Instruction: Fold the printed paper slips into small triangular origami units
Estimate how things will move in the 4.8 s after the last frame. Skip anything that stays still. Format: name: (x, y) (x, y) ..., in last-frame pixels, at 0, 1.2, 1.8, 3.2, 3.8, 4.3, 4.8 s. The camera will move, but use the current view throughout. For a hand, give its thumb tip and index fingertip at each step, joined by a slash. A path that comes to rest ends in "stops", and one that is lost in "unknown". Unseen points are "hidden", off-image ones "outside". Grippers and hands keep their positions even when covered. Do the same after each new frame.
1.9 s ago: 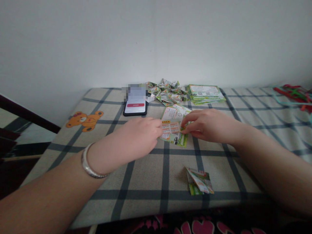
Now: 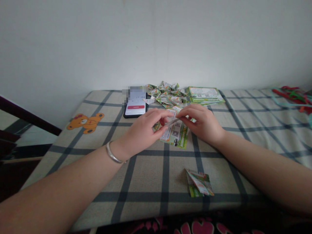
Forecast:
left hand: (166, 126)/(173, 117) (169, 133)/(173, 126) (166, 136)/(167, 118) (168, 133)/(169, 134) (170, 136)/(173, 138) (169, 135)/(172, 136) (168, 138)/(175, 137)
right hand: (182, 118)/(177, 119) (178, 127)/(175, 124) (176, 137)/(173, 134) (181, 129)/(178, 131) (177, 124)/(176, 125) stops

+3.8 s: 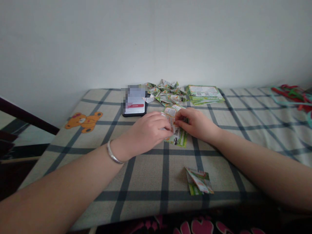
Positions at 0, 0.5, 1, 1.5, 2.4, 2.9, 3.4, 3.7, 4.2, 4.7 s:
right hand: (177, 123)/(176, 123) (175, 122)/(176, 123) (176, 122)/(176, 124) (176, 128)/(176, 128) (177, 127)/(174, 127) (176, 127)/(173, 125) (178, 129)/(173, 129) (179, 132)/(173, 132) (179, 132)/(175, 133) (178, 129)/(179, 130)

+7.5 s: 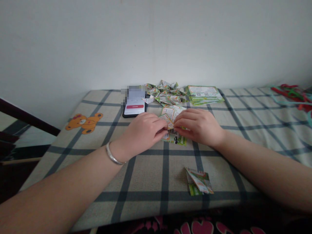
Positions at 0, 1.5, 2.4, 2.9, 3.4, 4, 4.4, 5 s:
left hand: (167, 132)/(164, 132) (164, 121)/(157, 115) (162, 119)/(164, 112) (165, 128)/(169, 128) (165, 135)/(169, 133) (165, 132)/(170, 130) (167, 135)/(173, 135) (165, 137)/(175, 137)
right hand: (175, 129)/(175, 128) (178, 122)/(176, 120) (178, 121)/(176, 112) (177, 123)/(180, 119) (178, 121)/(178, 120) (182, 127)/(177, 127) (182, 129)/(179, 131) (179, 125)/(178, 126)

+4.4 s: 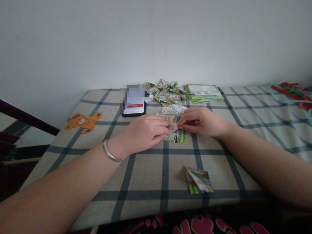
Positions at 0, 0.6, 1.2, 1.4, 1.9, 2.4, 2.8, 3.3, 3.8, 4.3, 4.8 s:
right hand: (181, 127)/(178, 129) (179, 123)/(177, 124) (176, 122)/(175, 123) (175, 122)/(174, 123) (174, 122)/(174, 124) (178, 126)/(177, 123) (177, 125)/(175, 124) (177, 123)/(174, 122) (177, 124)/(174, 122) (177, 124)/(174, 123) (177, 127)/(174, 128)

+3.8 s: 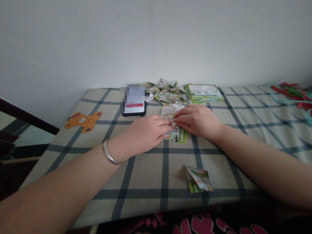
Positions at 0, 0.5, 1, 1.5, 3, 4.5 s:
left hand: (167, 134)/(173, 129) (167, 136)/(175, 130) (166, 135)/(171, 132) (166, 135)/(169, 133) (165, 136)/(172, 132) (161, 129)/(160, 132)
right hand: (177, 123)/(174, 122) (178, 123)/(174, 122) (177, 127)/(174, 127) (178, 130)/(174, 131) (186, 117)/(187, 121) (181, 119)/(185, 123)

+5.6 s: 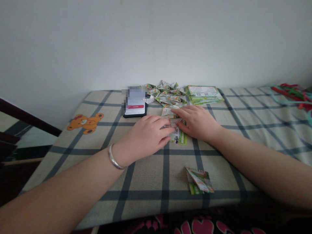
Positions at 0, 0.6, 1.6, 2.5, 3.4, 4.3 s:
left hand: (168, 138)/(173, 131) (163, 128)/(165, 125) (163, 132)/(169, 125) (168, 137)/(168, 130) (166, 130)/(165, 132) (165, 128)/(161, 130)
right hand: (178, 122)/(172, 111) (180, 120)/(174, 116) (176, 127)/(171, 121) (174, 132)/(175, 132) (174, 133)/(171, 131) (170, 128)/(173, 127)

